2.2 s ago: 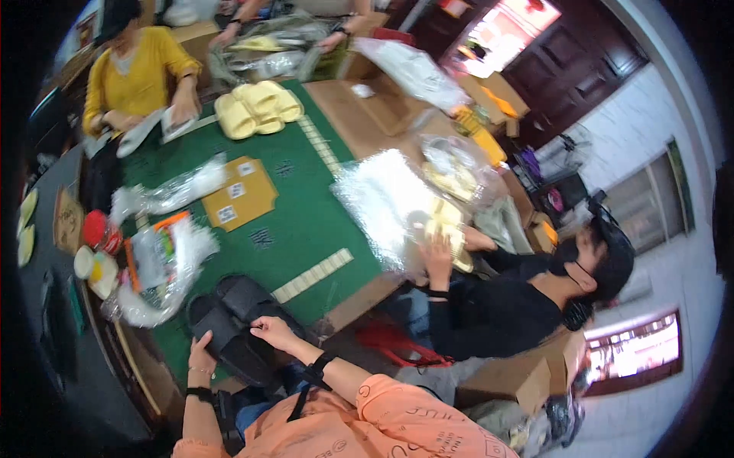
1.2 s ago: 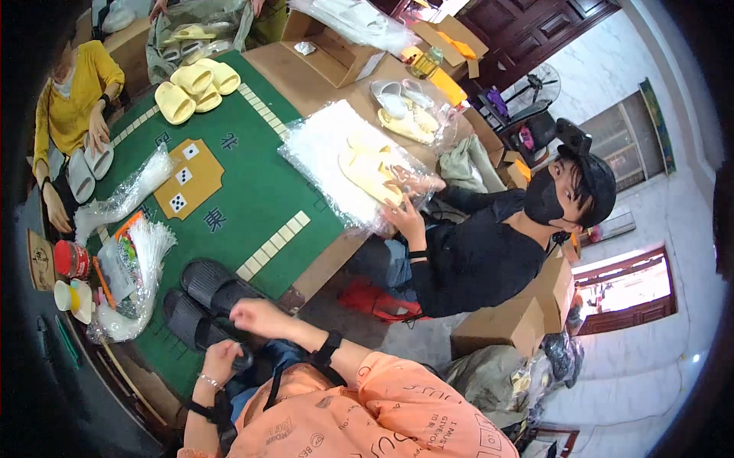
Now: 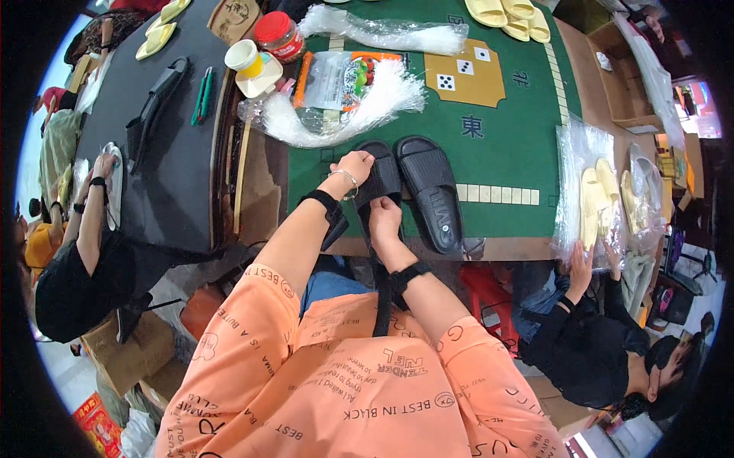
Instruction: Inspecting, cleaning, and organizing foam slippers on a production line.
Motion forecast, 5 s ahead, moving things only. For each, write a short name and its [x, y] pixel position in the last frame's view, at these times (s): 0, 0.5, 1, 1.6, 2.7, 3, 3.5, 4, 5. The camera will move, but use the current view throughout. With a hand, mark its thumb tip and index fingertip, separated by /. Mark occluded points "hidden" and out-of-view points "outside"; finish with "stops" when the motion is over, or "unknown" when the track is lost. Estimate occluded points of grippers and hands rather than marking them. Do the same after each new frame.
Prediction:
black foam slipper: [377, 192] [374, 191] [383, 221] stops
black foam slipper: [431, 194] [431, 194] [429, 183] [423, 187] [408, 201] stops
left hand: [368, 157]/[369, 159] [358, 137]/[359, 141] [401, 146]/[402, 146] [397, 146]/[393, 149] [391, 138]/[393, 142] [389, 149]/[389, 141] [384, 159]/[386, 160] [401, 156]/[404, 157] [403, 155]/[404, 155]
right hand: [374, 200]/[369, 205] [383, 205]/[386, 207] [418, 176]/[415, 174] [418, 159]/[413, 152] [406, 158]/[405, 160] [400, 155]/[400, 155] [403, 153]/[405, 154] [420, 157]/[417, 156] [415, 158]/[412, 158]

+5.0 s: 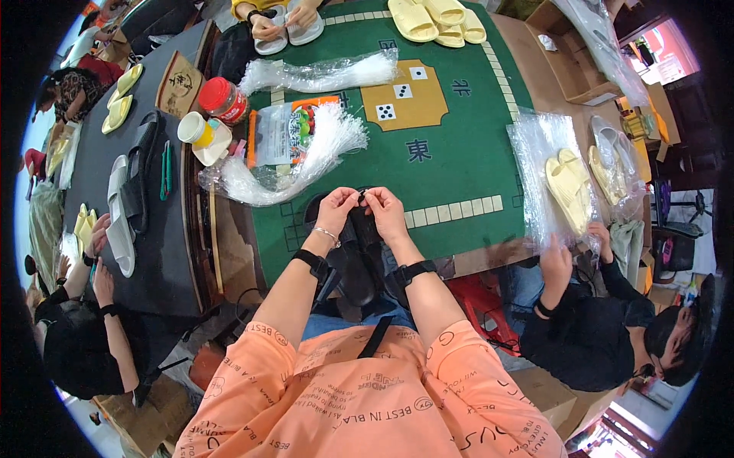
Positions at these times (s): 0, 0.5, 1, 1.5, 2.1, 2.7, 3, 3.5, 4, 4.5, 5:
black foam slipper: [347, 261] [347, 261] [347, 261] [347, 261] [347, 261] [347, 261] [347, 261] [342, 257] [342, 265] [460, 204] [582, 201]
black foam slipper: [372, 237] [372, 237] [372, 237] [372, 237] [372, 237] [372, 237] [372, 237] [375, 238] [387, 231] [498, 197] [622, 195]
left hand: [356, 195]/[357, 195] [357, 196]/[358, 196] [357, 197]/[358, 197] [357, 197]/[358, 198] [341, 194]/[341, 195] [356, 202]/[356, 203] [357, 199]/[357, 201] [351, 196]/[352, 194] [359, 228]/[357, 211] [227, 241]/[226, 234] [133, 250]/[146, 246]
right hand: [367, 195]/[365, 196] [367, 196]/[365, 197] [366, 198]/[365, 198] [366, 198]/[364, 197] [357, 196]/[358, 196] [363, 203]/[366, 206] [362, 202]/[362, 206] [375, 203]/[375, 201] [379, 243]/[388, 243] [485, 186]/[490, 187] [438, 224]/[436, 216]

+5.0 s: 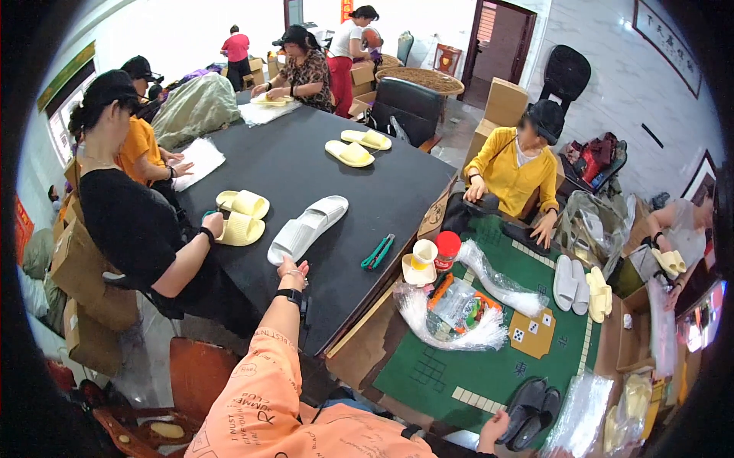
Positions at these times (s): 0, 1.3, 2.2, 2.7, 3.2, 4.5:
white foam slipper: [297, 236] [464, 393] [481, 397] [469, 394] stops
white foam slipper: [323, 214] [519, 441] [497, 403] [489, 403] [497, 404] [497, 404]
left hand: [282, 252]/[290, 261] [442, 351]/[442, 346] [454, 383]/[451, 371] [456, 366]/[450, 361] [442, 332]/[448, 312] [426, 347]/[428, 342]
right hand: [497, 417]/[500, 412] [532, 447]/[532, 443] [500, 410]/[513, 405] [487, 411]/[500, 403] [516, 441]/[524, 446] [494, 337]/[494, 339]

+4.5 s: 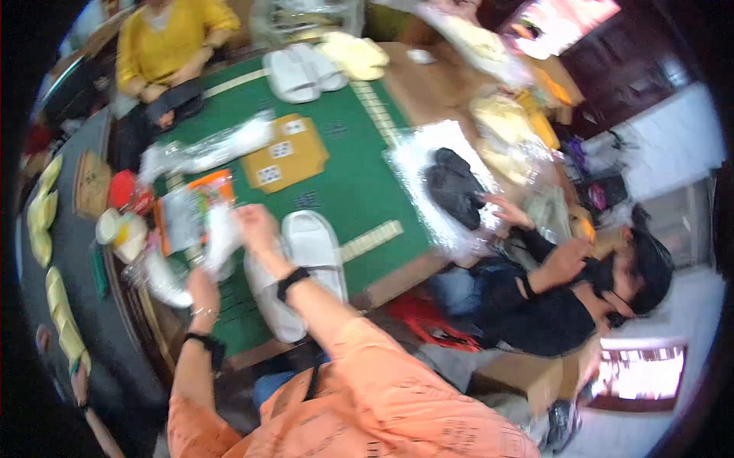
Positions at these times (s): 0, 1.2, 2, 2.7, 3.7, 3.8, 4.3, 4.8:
white foam slipper: [273, 298] [273, 298] [273, 298] [277, 287] [283, 285] [284, 284] [288, 296] [288, 296]
thin plastic loop tie: hidden [383, 274] [293, 295] hidden hidden hidden hidden hidden
left hand: [209, 280]/[206, 274] [299, 320]/[297, 323] [288, 303]/[287, 300] [256, 248]/[258, 246] [280, 258]/[278, 258] [278, 254]/[277, 255] [296, 230]/[297, 232] [307, 237]/[305, 238]
right hand: [239, 211]/[243, 211] [384, 274]/[380, 279] [297, 295]/[305, 296] [286, 302]/[290, 303] [278, 285]/[280, 288] [280, 292]/[284, 295] [315, 261]/[313, 263] [313, 249]/[306, 245]

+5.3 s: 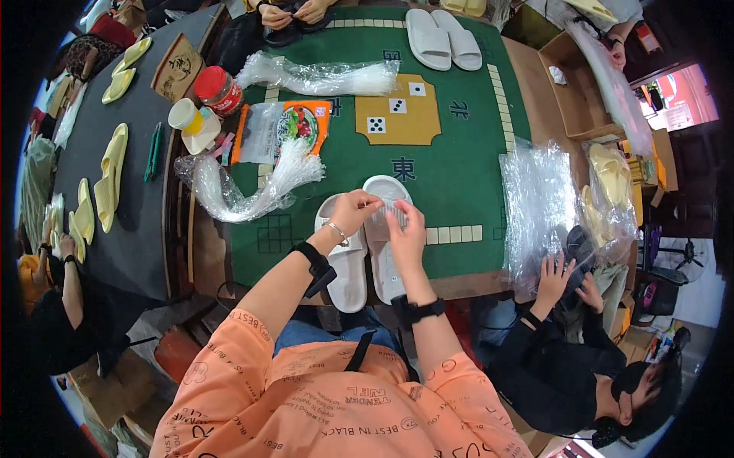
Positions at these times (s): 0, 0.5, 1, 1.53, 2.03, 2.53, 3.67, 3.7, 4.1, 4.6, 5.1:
white foam slipper: [345, 254] [345, 254] [345, 254] [345, 254] [345, 254] [345, 254] [345, 254] [345, 254] [341, 256] [343, 250] [452, 225]
white foam slipper: [388, 238] [388, 238] [388, 238] [388, 238] [388, 238] [388, 238] [388, 238] [388, 238] [396, 237] [384, 233] [494, 212]
thin plastic loop tie: [388, 205] [363, 197] [367, 196] [373, 195] [372, 198] [371, 199] hidden hidden hidden hidden hidden
left hand: [378, 206]/[381, 202] [345, 191]/[347, 190] [357, 190]/[361, 191] [367, 195]/[369, 198] [368, 197]/[369, 199] [366, 197]/[367, 200] [343, 190]/[343, 194] [342, 190]/[342, 194] [335, 193]/[338, 184] [322, 235]/[325, 231] [249, 223]/[252, 221]
right hand: [397, 212]/[404, 207] [374, 195]/[372, 192] [378, 192]/[373, 194] [380, 195]/[375, 196] [377, 198]/[375, 200] [376, 200]/[373, 203] [361, 191]/[361, 197] [361, 191]/[361, 196] [379, 199]/[382, 200] [356, 236]/[367, 221] [474, 218]/[480, 221]

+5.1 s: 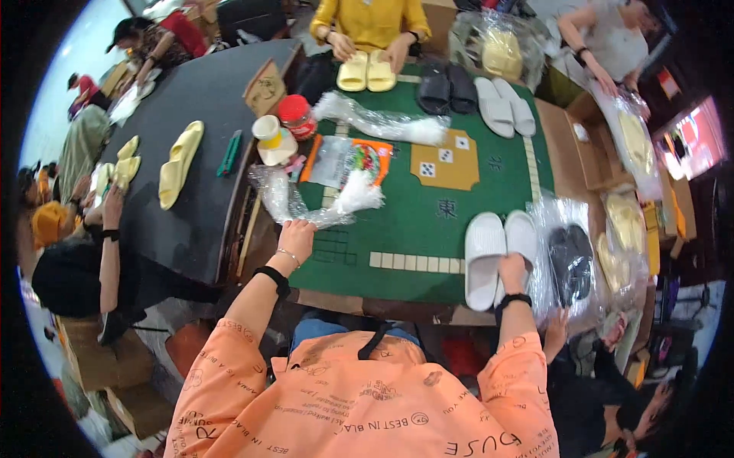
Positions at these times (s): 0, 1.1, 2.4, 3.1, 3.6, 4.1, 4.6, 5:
white foam slipper: [520, 252] [513, 267] stops
bagged bundle of white plastic ties: [319, 216] [319, 216] [319, 216] [319, 216] [313, 218] stops
left hand: [311, 233]/[313, 232] [417, 294]/[415, 271] [278, 291]/[278, 281] [338, 226]/[339, 240] [311, 183]/[319, 194] [381, 192]/[388, 198] [321, 243]/[323, 245] [292, 242]/[296, 241]
right hand: [502, 256]/[507, 260] [404, 216]/[409, 220] [431, 328]/[440, 330] [376, 262]/[375, 267] [292, 254]/[313, 267] [404, 198]/[407, 197] [403, 288]/[411, 289] [382, 202]/[382, 211]

